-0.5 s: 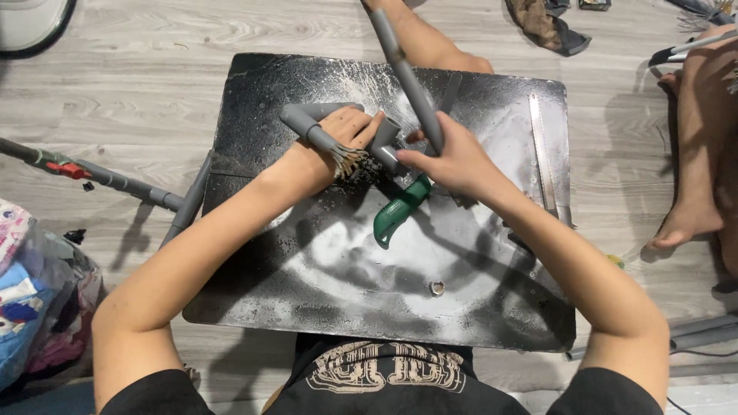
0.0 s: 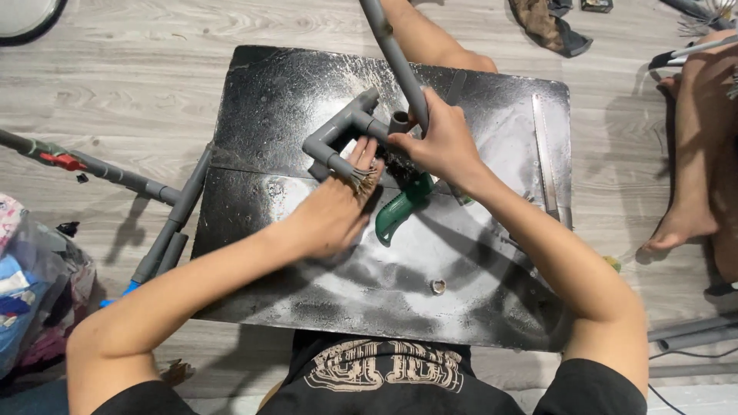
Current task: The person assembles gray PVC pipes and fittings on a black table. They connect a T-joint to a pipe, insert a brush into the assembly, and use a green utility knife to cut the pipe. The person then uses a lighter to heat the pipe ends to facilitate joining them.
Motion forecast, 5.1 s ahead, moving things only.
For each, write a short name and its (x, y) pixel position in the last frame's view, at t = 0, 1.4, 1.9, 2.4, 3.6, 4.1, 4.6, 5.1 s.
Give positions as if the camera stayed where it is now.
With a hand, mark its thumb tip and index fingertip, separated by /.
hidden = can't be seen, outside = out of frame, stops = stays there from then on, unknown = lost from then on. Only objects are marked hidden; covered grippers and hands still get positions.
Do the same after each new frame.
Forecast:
straight gray PVC pipe: (399, 67) (364, 145) (365, 157) (368, 168) (370, 171) (370, 169) (367, 166) (363, 170)
flat black file: (453, 92) (453, 95) (491, 93) (451, 138) (424, 162) (443, 148) (425, 167) (438, 158)
left hand: (365, 214)/(377, 162) (368, 152)/(370, 130) (370, 159)/(370, 132) (377, 168)/(378, 142) (379, 171)/(376, 145) stops
right hand: (387, 137)/(411, 119) (439, 131)/(443, 124) (507, 130)/(500, 102) (470, 174)/(458, 142) (436, 191)/(417, 161) (448, 183)/(433, 152) (441, 197)/(420, 168) (446, 185)/(432, 156)

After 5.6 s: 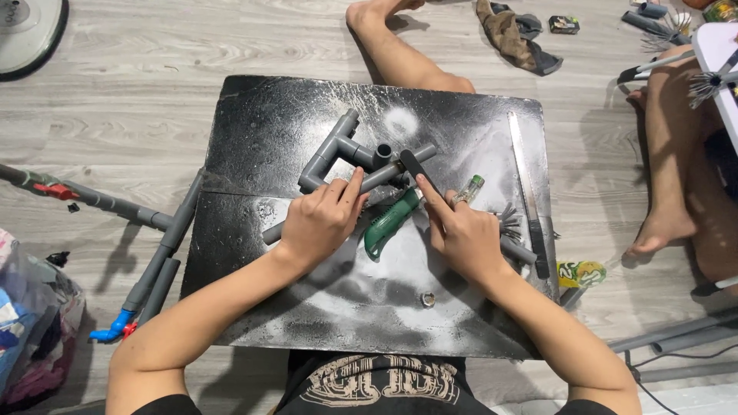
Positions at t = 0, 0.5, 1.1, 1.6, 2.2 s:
flat black file: (420, 178) (419, 177) (416, 181) (428, 165) (427, 170)

